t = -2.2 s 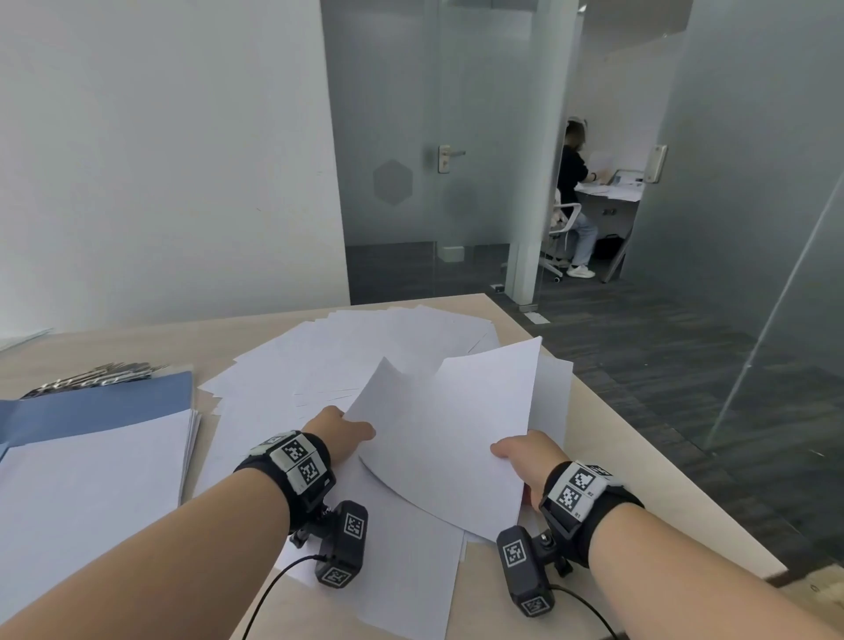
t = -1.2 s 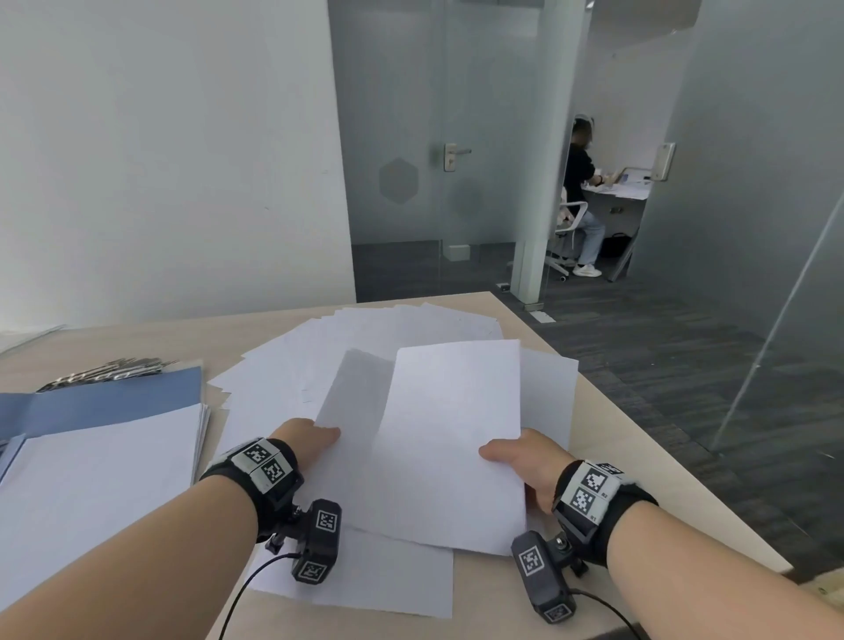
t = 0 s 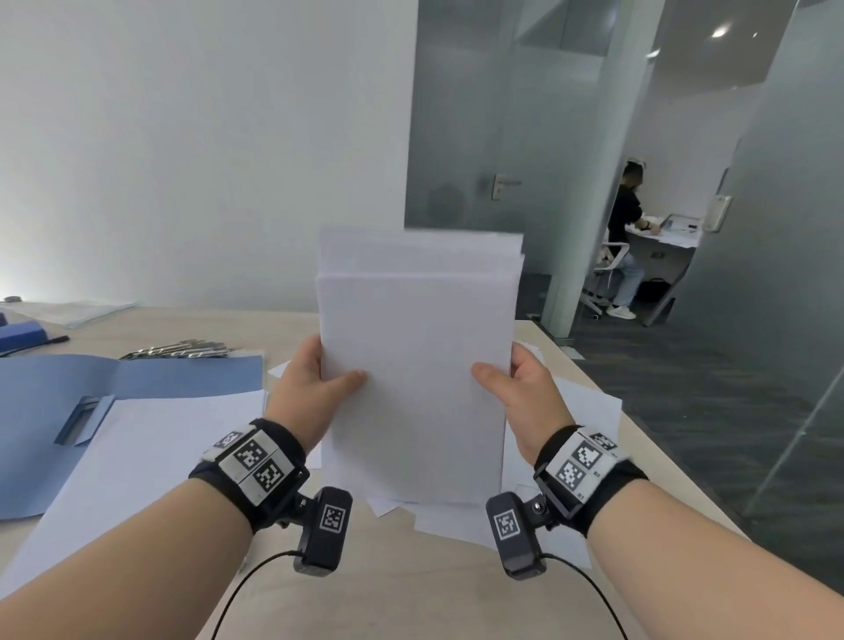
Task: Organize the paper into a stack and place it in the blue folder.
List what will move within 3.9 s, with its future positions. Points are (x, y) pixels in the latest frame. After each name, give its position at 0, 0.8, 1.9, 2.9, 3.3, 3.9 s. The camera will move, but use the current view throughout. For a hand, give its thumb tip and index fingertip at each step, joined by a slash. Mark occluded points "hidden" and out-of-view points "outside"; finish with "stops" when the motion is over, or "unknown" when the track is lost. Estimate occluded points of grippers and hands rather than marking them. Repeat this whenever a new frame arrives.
bunch of white paper sheets: (417, 369) (429, 393) (165, 480) (173, 468) stops
left hand: (362, 374)/(353, 342) (373, 401)/(373, 364) (59, 515)/(79, 486) (229, 441)/(238, 428) (365, 444)/(378, 438) (448, 421)/(439, 411)
right hand: (477, 367)/(476, 349) (466, 411)/(465, 393) (250, 461)/(239, 452) (306, 447)/(302, 445) (464, 446)/(463, 448) (554, 443)/(551, 443)

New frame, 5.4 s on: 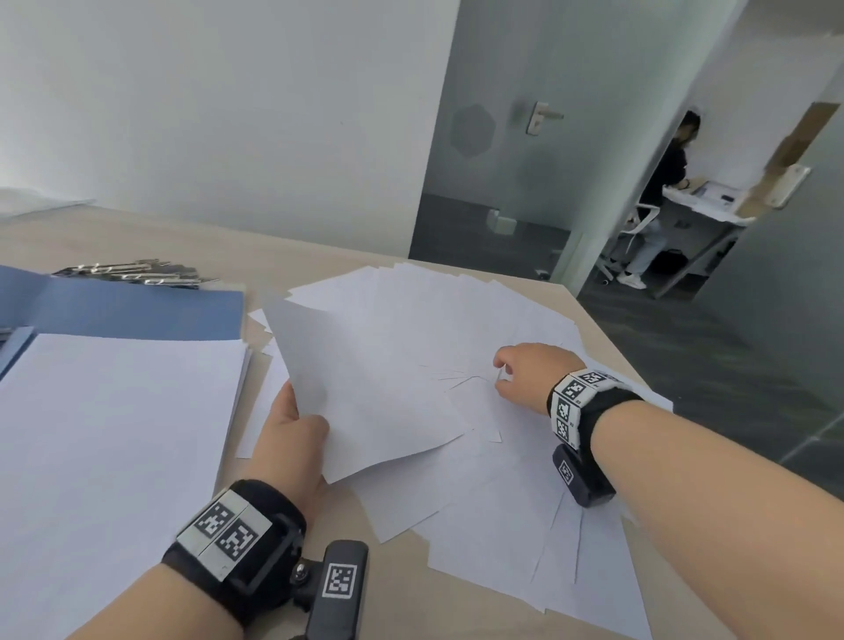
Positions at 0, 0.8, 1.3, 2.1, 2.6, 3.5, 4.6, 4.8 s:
bunch of white paper sheets: (363, 385) (365, 383) (350, 372) (369, 377) (372, 371) (366, 381) (479, 452) (490, 464)
left hand: (325, 434)/(341, 368) (328, 433)/(337, 363) (322, 431)/(323, 356) (325, 431)/(327, 361) (327, 431)/(327, 361) (322, 440)/(317, 364) (384, 460)/(390, 431) (381, 472)/(400, 450)
right hand: (503, 378)/(496, 364) (468, 361)/(489, 351) (469, 359)/(461, 333) (446, 349)/(467, 348) (455, 343)/(456, 335) (607, 375)/(611, 370) (580, 468)/(568, 461) (581, 456)/(578, 460)

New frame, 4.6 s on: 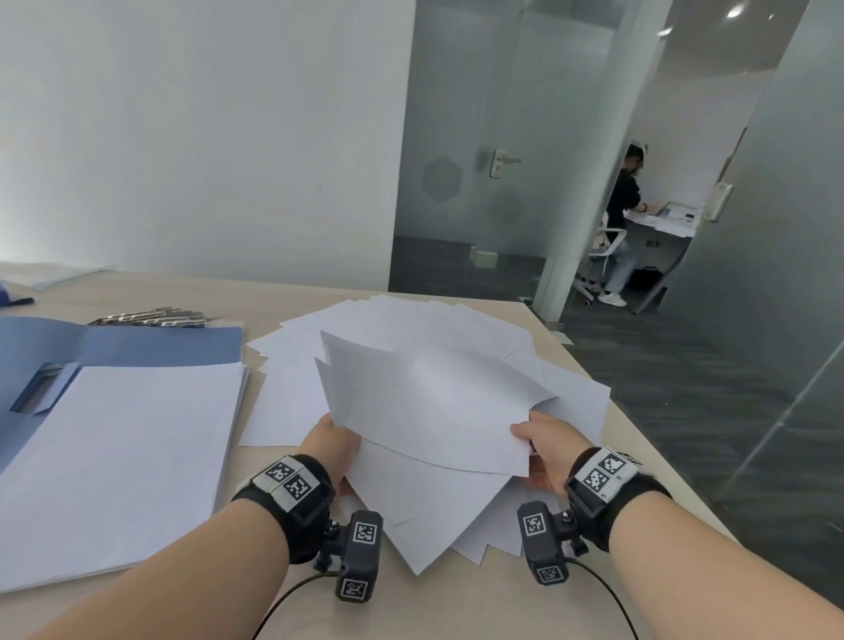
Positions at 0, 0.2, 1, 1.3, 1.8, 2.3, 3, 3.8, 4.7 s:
bunch of white paper sheets: (433, 429) (442, 439) (418, 464) (415, 445) (425, 364) (427, 360) (429, 376) (434, 373) (426, 369)
left hand: (356, 440)/(361, 421) (354, 449)/(369, 432) (368, 431)/(358, 438) (374, 428)/(375, 413) (377, 366)/(372, 339) (360, 360)/(356, 331) (378, 399)/(367, 357) (379, 318)/(376, 276) (367, 304)/(369, 294)
right hand: (514, 435)/(505, 431) (516, 426)/(518, 433) (479, 453)/(489, 468) (479, 426)/(497, 406) (491, 370)/(487, 350) (490, 348)/(495, 328) (479, 374)/(479, 360) (513, 289)/(498, 304) (485, 359)/(485, 339)

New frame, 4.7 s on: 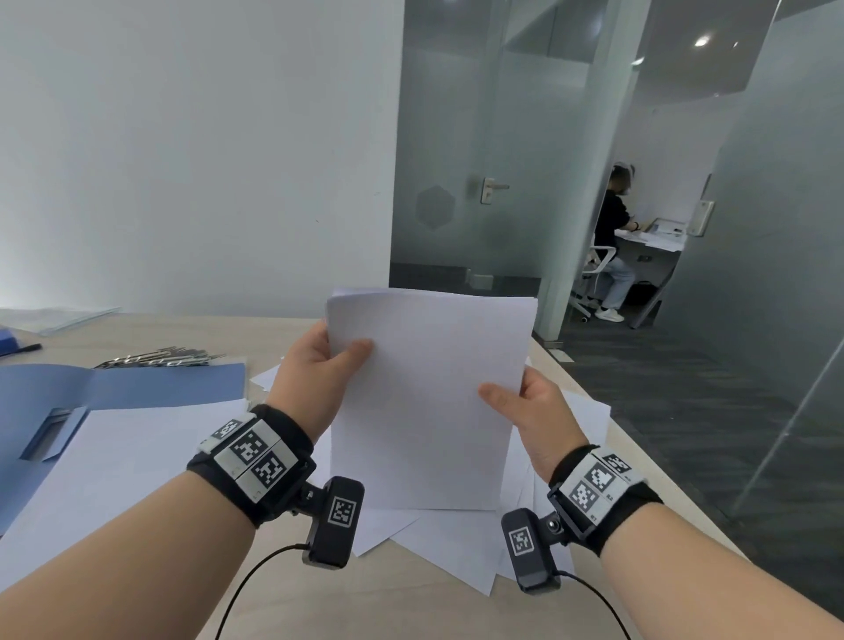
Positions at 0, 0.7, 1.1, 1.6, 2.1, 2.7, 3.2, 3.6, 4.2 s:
bunch of white paper sheets: (426, 399) (424, 384) (428, 403) (294, 422) (136, 493) (141, 477) stops
bunch of white paper sheets: hidden hidden hidden hidden hidden hidden hidden (450, 483) (447, 503)
left hand: (367, 339)/(368, 329) (373, 401)/(368, 381) (369, 434)/(373, 428) (227, 447)/(233, 431) (2, 553)/(35, 501) (56, 499)/(58, 465) (338, 455)/(340, 440) (363, 431)/(343, 415) (395, 452)/(380, 442)
right hand: (483, 386)/(482, 366) (466, 399)/(462, 386) (457, 434)/(458, 419) (361, 444)/(346, 430) (222, 486)/(215, 483) (234, 489)/(237, 502) (431, 448)/(438, 464) (545, 450)/(552, 460) (530, 437)/(533, 442)

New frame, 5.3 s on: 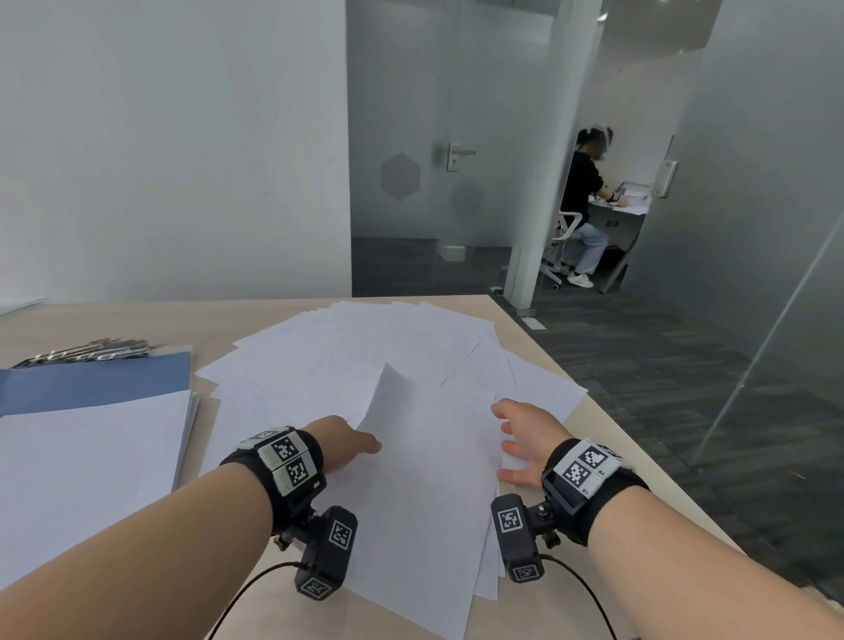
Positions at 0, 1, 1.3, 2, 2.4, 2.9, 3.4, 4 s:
bunch of white paper sheets: (415, 495) (420, 505) (422, 520) (395, 486) (381, 351) (378, 391) (282, 404) (273, 418)
left hand: (376, 442)/(353, 448) (358, 473)/(367, 463) (365, 487)/(374, 473) (322, 458)/(347, 436) (301, 380)/(315, 352) (320, 444)/(325, 425) (254, 434)/(259, 424) (243, 445)/(255, 414)
right hand: (490, 410)/(493, 415) (489, 416)/(489, 422) (500, 421)/(501, 426) (491, 411)/(505, 410) (446, 377)/(437, 369) (415, 423)/(418, 408) (419, 395)/(423, 397) (394, 398)/(388, 367)

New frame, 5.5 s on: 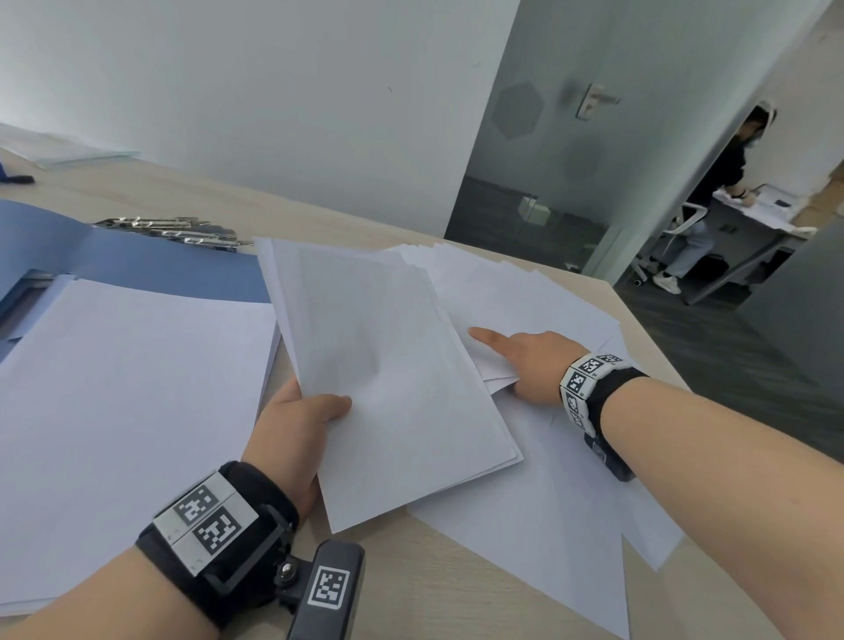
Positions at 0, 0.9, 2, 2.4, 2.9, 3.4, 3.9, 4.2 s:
bunch of white paper sheets: (385, 380) (379, 380) (419, 413) (426, 420) (421, 439) (412, 447) (416, 438) (446, 397)
left hand: (346, 407)/(358, 371) (340, 393)/(347, 358) (341, 372)/(361, 368) (364, 416)/(373, 373) (371, 397)/(371, 371) (358, 399)/(363, 374) (363, 412)/(377, 365) (397, 403)/(405, 352)
right hand: (510, 375)/(471, 330) (568, 336)/(546, 314) (508, 423)/(521, 370) (465, 419)/(461, 363) (438, 419)/(429, 360) (441, 374)/(453, 339) (451, 387)/(470, 343) (518, 373)/(531, 353)

